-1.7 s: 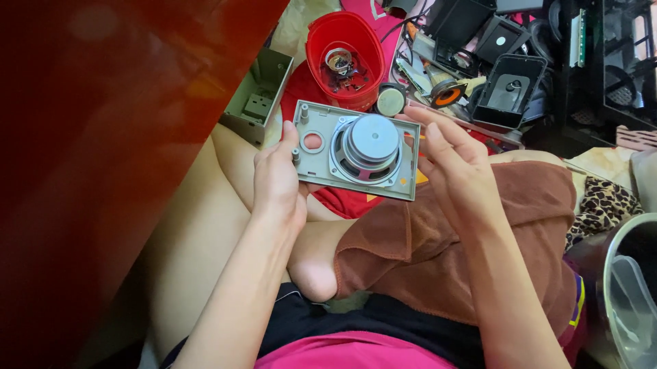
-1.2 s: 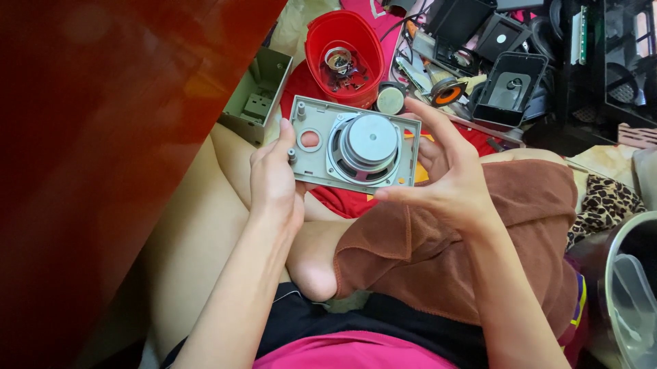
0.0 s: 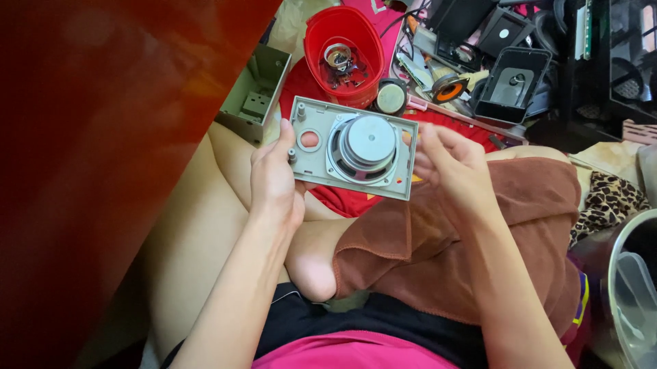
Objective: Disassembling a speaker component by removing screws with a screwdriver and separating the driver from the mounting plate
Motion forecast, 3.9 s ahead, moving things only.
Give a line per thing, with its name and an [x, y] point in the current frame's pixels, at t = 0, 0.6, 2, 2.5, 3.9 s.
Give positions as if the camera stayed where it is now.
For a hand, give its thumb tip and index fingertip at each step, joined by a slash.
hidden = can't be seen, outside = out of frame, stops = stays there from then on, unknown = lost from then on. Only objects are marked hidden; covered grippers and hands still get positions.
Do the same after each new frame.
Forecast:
speaker driver on grey mounting plate: [352, 148] [339, 138] [343, 164] [340, 167] [338, 169]
left hand: [282, 117]/[305, 136] [284, 107]/[307, 124] [312, 126]/[307, 149] [314, 128]/[305, 151] [312, 132]/[298, 141]
right hand: [433, 126]/[415, 123] [384, 133]/[384, 137] [380, 154]/[383, 164] [375, 157]/[382, 164] [384, 144]/[385, 151]

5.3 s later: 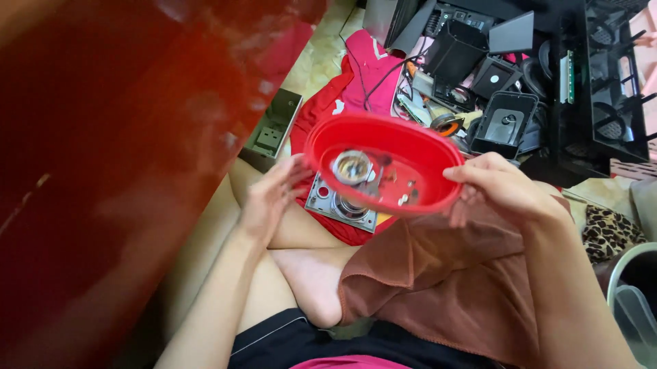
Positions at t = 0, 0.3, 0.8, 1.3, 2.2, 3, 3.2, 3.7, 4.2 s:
red oval plastic tub: [383, 164] [358, 217] [355, 216] [355, 220] [353, 223] stops
left hand: [285, 167]/[304, 155] [302, 190]/[316, 184] [309, 197]/[318, 190] [311, 209]/[317, 195] [314, 216]/[320, 198] stops
right hand: [452, 172]/[463, 196] [430, 205]/[439, 227] [410, 207]/[415, 167] [421, 202]/[407, 199] [385, 245]/[389, 241] [409, 215]/[402, 207] [398, 220]/[399, 216] [386, 227]/[390, 226] [381, 238]/[380, 235]

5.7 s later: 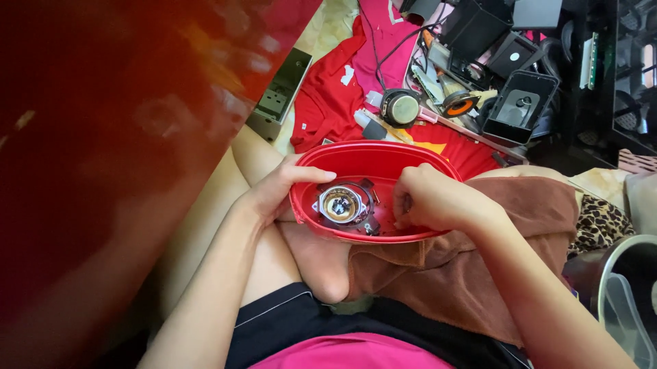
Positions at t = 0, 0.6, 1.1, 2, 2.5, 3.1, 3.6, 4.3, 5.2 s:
red oval plastic tub: [375, 192] [376, 191] [377, 192] [376, 192] [376, 193] [374, 188] [387, 121] [357, 60] [359, 64]
bunch of small screws: hidden hidden hidden [423, 164] [434, 157] hidden hidden [464, 167] [461, 162]
left hand: [336, 177]/[346, 156] [336, 178]/[346, 156] [336, 178]/[346, 158] [335, 179]/[344, 157] [333, 179]/[342, 159] [317, 156]/[325, 157] [333, 91]/[340, 98] [325, 51]/[318, 52] [403, 185]/[396, 182]
right hand: [398, 232]/[404, 224] [396, 230]/[407, 225] [395, 222]/[409, 221] [428, 161]/[424, 167] [439, 154]/[434, 143] [483, 131]/[475, 136] [477, 136]/[466, 139] [471, 142]/[458, 142] [465, 134]/[456, 141]

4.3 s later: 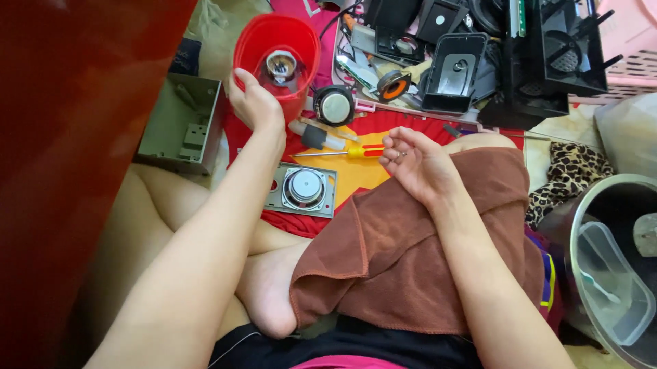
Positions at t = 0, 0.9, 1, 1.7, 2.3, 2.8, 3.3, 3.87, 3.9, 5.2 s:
red oval plastic tub: [277, 64] [253, 82] stops
left hand: [235, 63]/[234, 65] [331, 195]/[325, 193] [356, 216]/[344, 201] [355, 244]/[359, 201] [283, 208]/[309, 197] [387, 243]/[378, 191] [315, 208]/[293, 213] [302, 245]/[286, 242] [301, 245]/[286, 241] [285, 225]/[273, 241]

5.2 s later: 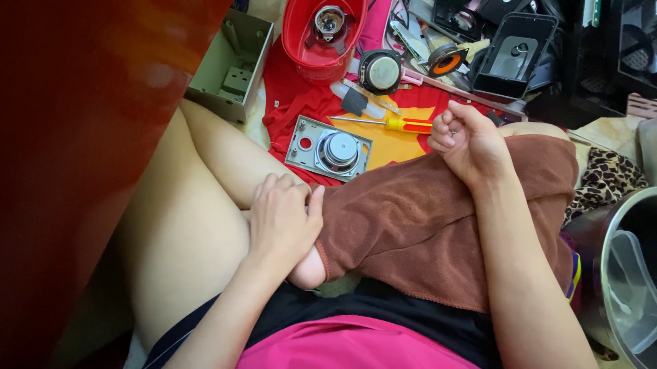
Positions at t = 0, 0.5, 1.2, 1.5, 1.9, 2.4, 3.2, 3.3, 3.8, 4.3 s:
brown towel: [443, 221] [440, 217] [448, 224] [443, 220] [433, 222] [422, 223] [428, 221] [430, 215] [427, 220] [429, 223]
bunch of small screws: [452, 133] hidden hidden hidden hidden hidden hidden hidden hidden [470, 195]
left hand: [325, 189]/[308, 204] [329, 180]/[324, 184] [363, 222]/[354, 222] [334, 171]/[339, 170] [291, 156]/[303, 155] [268, 161]/[276, 153] [423, 165]/[415, 157] [408, 143]/[398, 137] [461, 217]/[468, 186] [459, 213]/[458, 161]
right hand: [453, 97]/[445, 115] [483, 94]/[496, 133] [448, 153]/[450, 166] [450, 152]/[450, 164] [436, 163]/[439, 175] [420, 188]/[424, 200] [516, 181]/[515, 187] [515, 186]/[510, 189] [488, 199]/[480, 198] [466, 207]/[458, 195]

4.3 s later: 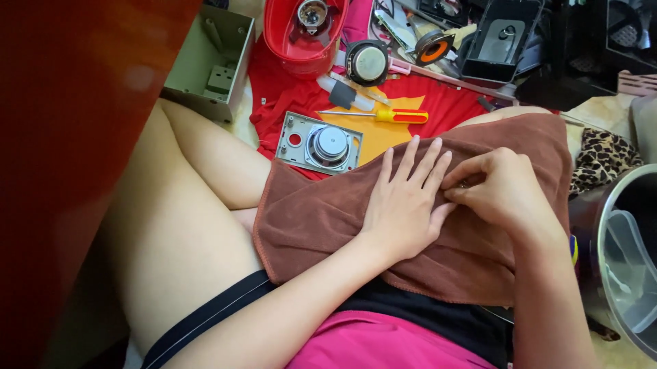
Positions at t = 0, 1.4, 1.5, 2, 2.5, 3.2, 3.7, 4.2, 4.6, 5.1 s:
yellow and red screwdriver: [379, 115] [379, 115] [379, 115] [379, 115] [379, 115] [379, 115] [379, 115] [366, 114] [370, 115] [387, 86]
bunch of small screws: [459, 186] [450, 195] [451, 197] [443, 197] stops
small silver screw: hidden hidden hidden [421, 161] hidden hidden hidden [296, 162] [302, 155] [328, 152]
left hand: [449, 205]/[446, 150] [443, 201]/[447, 163] [444, 203]/[448, 165] [421, 181]/[422, 166] [389, 174]/[386, 173] [363, 191]/[359, 189] [342, 170]/[352, 173] [303, 152]/[313, 158] [317, 146]/[319, 156] [322, 151]/[330, 152]
right hand: [456, 198]/[447, 186] [469, 193]/[455, 183] [473, 192]/[462, 179] [427, 169]/[434, 157] [421, 169]/[416, 153] [497, 182]/[529, 145] [455, 107]/[464, 80] [400, 132]/[399, 108] [403, 130]/[403, 111] [420, 87]/[420, 68]

